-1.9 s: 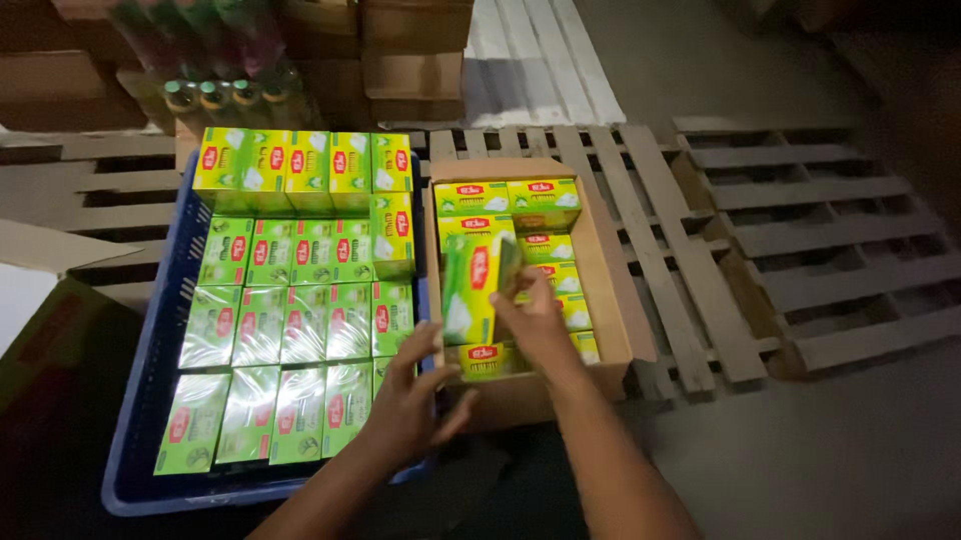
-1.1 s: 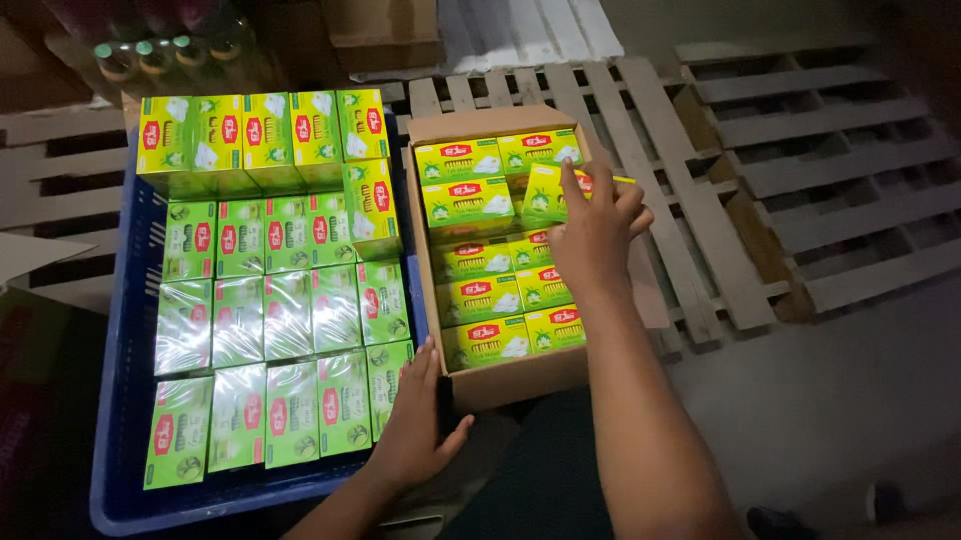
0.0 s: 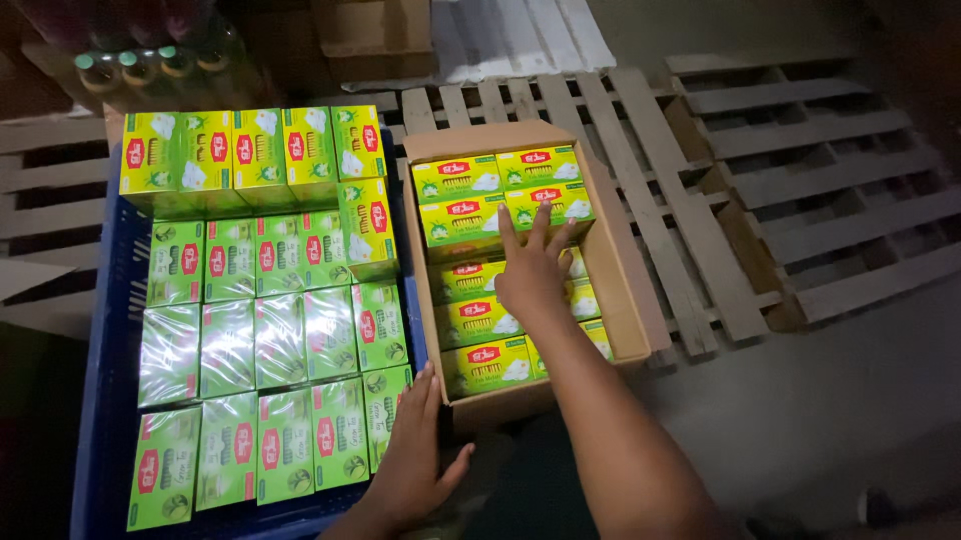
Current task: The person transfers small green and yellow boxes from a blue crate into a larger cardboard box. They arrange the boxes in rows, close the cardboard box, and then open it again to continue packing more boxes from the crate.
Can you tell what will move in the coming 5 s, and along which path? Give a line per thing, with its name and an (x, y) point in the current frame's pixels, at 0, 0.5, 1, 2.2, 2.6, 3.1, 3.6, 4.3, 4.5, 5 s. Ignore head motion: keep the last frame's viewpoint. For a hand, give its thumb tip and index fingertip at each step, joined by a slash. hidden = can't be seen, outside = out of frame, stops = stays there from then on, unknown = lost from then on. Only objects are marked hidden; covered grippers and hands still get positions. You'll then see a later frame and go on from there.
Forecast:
yellow-green tea box: (368, 224) (368, 224) (370, 239) (329, 251) (332, 264) (333, 312) (341, 396) (488, 276) (477, 269) (466, 267)
left hand: (472, 448)/(441, 377) (432, 409)/(420, 365) (360, 225)/(377, 195) (337, 327)/(325, 266) (303, 281)/(276, 203) (304, 353)/(293, 283) (316, 451)/(269, 373) (452, 470)/(437, 395) stops
right hand: (513, 275)/(504, 208) (524, 254)/(539, 217) (524, 289)/(521, 289) (464, 295)/(453, 289) (492, 282)/(481, 280) (479, 276)/(467, 271) (407, 412)/(384, 363) (511, 303)/(511, 267) (502, 294)/(498, 258) (477, 301)/(480, 255)

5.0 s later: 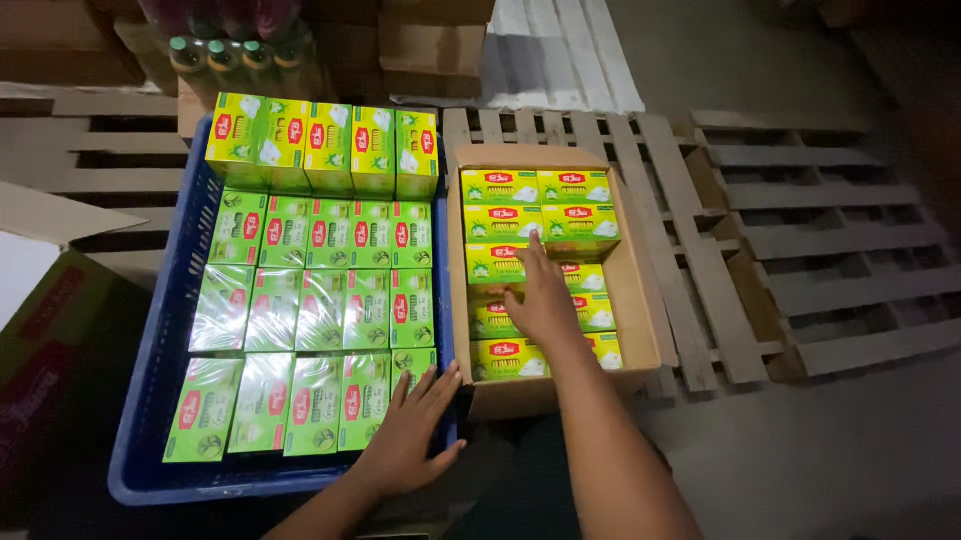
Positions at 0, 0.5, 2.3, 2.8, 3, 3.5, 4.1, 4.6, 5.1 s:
yellow-green tea box: (234, 127) (234, 127) (239, 148) (225, 158) (206, 190) (392, 331) (561, 301) (597, 265) (608, 267)
left hand: (467, 445)/(464, 371) (464, 444)/(463, 373) (265, 201)/(235, 158) (235, 183)/(220, 166) (242, 237)/(226, 220) (397, 403)/(399, 406) (479, 419)/(479, 383) (477, 441)/(467, 372) (477, 441)/(467, 371)
right hand: (505, 295)/(513, 254) (504, 297)/(515, 252) (502, 277)/(517, 249) (502, 273)/(520, 243) (493, 274)/(510, 246) (437, 324)/(426, 310) (563, 311)/(603, 265) (605, 303)/(598, 244) (605, 303)/(599, 244)

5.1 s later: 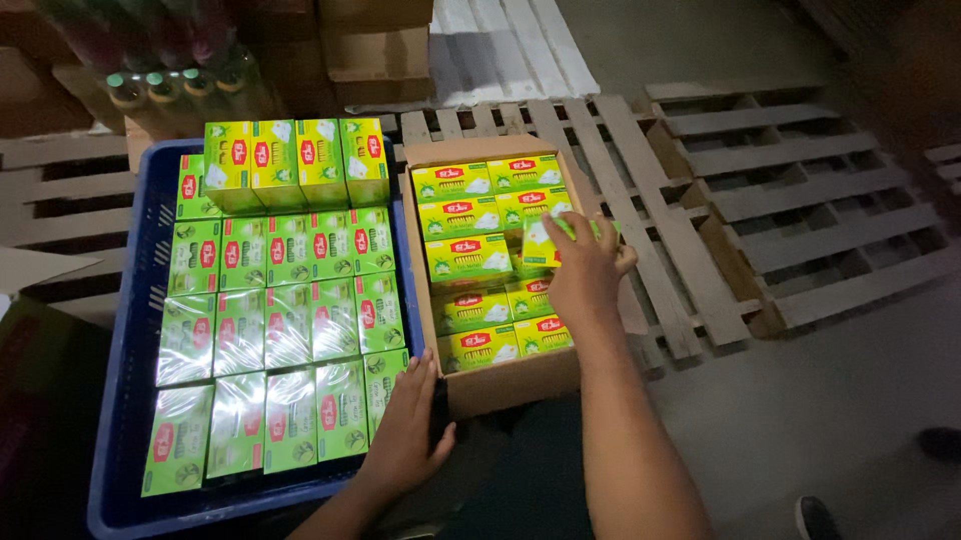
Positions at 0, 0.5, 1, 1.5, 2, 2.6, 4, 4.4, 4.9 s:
yellow-green tea box: (560, 243) (553, 279) (539, 291) (544, 277) (542, 247) stops
yellow-green tea box: (227, 156) (227, 156) (227, 156) (227, 156) (227, 156) (227, 156) (218, 175) (282, 220) (455, 285)
left hand: (454, 428)/(435, 362) (455, 428)/(437, 361) (456, 428)/(437, 364) (456, 432)/(436, 360) (454, 428)/(436, 362) (452, 422)/(436, 365) (254, 211)/(214, 187) (308, 279)/(247, 238) (480, 363)/(452, 310)
right hand: (560, 278)/(545, 221) (543, 256)/(575, 243) (572, 316)/(526, 260) (556, 313)/(560, 266) (537, 279)/(536, 238) (531, 283)/(497, 244) (512, 257)/(496, 246) (461, 263)/(451, 258) (462, 304)/(470, 281)

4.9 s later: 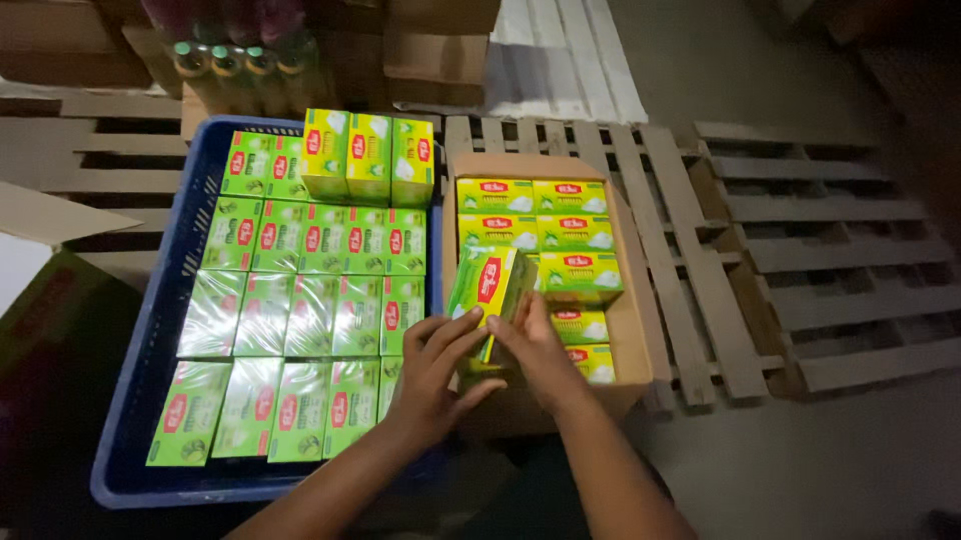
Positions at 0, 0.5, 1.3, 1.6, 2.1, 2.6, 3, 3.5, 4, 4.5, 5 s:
yellow-green tea box: (491, 300) (521, 308) (495, 310) stops
yellow-green tea box: (324, 144) (324, 144) (324, 144) (324, 144) (324, 144) (324, 144) (324, 144) (325, 145) (318, 148) (318, 205) (450, 359)
left hand: (504, 383)/(486, 326) (485, 423)/(451, 344) (476, 414)/(453, 349) (474, 413)/(451, 351) (475, 415)/(452, 349) (473, 417)/(450, 349) (356, 258)/(340, 229) (359, 189)/(327, 136) (345, 184)/(317, 160) (331, 255)/(296, 203) (431, 406)/(429, 327)
right hand: (494, 319)/(503, 296) (530, 345)/(531, 285) (513, 337)/(493, 289) (480, 343)/(489, 275) (527, 298)/(542, 253) (519, 301)/(548, 260) (516, 301)/(522, 264) (527, 293)/(523, 268) (513, 289)/(509, 264) (490, 280)/(482, 260) (485, 386)/(440, 320)

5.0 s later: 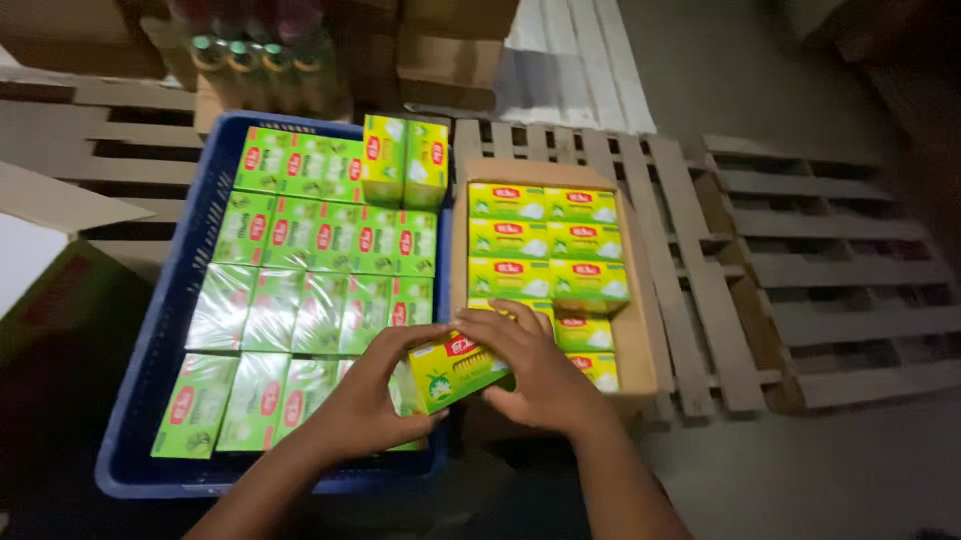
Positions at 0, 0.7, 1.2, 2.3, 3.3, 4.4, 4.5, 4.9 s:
yellow-green tea box: (463, 364) (595, 322) (585, 316) (590, 321) stops
yellow-green tea box: (384, 150) (384, 150) (384, 150) (384, 150) (380, 151) (357, 168) (377, 198) (495, 326)
left hand: (441, 410)/(443, 332) (531, 395)/(517, 329) (530, 391)/(517, 328) (530, 334)/(533, 294) (375, 204)/(375, 148) (369, 201)/(325, 176) (378, 232)/(339, 206) (477, 375)/(454, 300)
right hand: (495, 393)/(454, 326) (620, 361)/(607, 307) (597, 345)/(589, 296) (562, 321)/(580, 285) (574, 311)/(561, 304) (553, 298)/(543, 287) (550, 300)/(541, 287) (536, 368)/(545, 294)

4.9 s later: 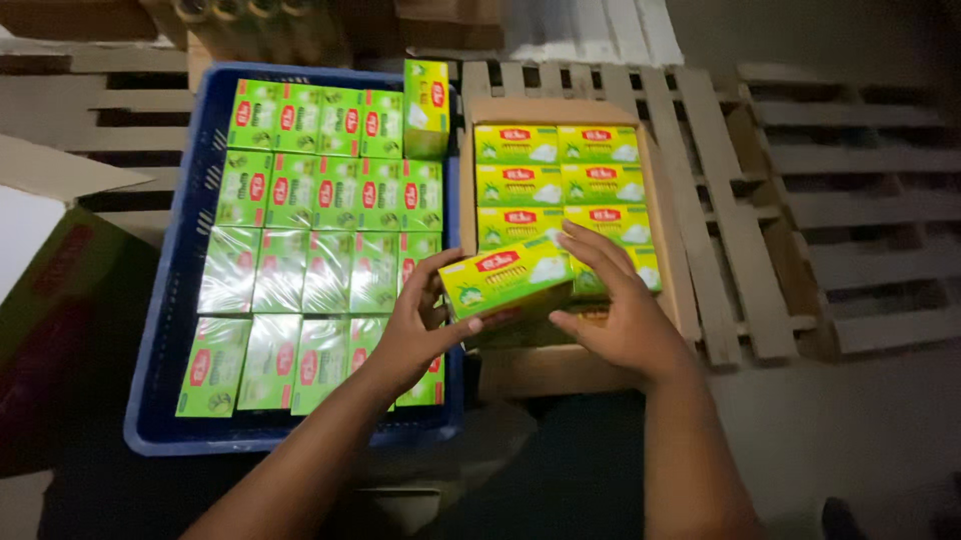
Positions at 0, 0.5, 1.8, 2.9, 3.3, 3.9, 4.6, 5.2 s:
yellow-green tea box: (506, 278) (555, 315) (525, 324) (523, 326) (523, 326) (523, 326) (523, 326) (543, 324)
yellow-green tea box: (426, 98) (426, 98) (426, 98) (426, 98) (426, 96) (419, 79) (536, 268) (642, 303)
left hand: (488, 328)/(461, 252) (499, 351)/(508, 298) (515, 320)/(514, 282) (424, 152)/(420, 134) (450, 120)/(410, 95) (439, 120)/(396, 79) (538, 342)/(510, 268) (567, 350)/(563, 288)
right hand: (551, 319)/(557, 240) (574, 351)/(571, 285) (533, 313)/(538, 265) (607, 263)/(602, 243) (604, 248)/(597, 231) (583, 241)/(572, 220) (531, 285)/(553, 250) (650, 347)/(643, 269)

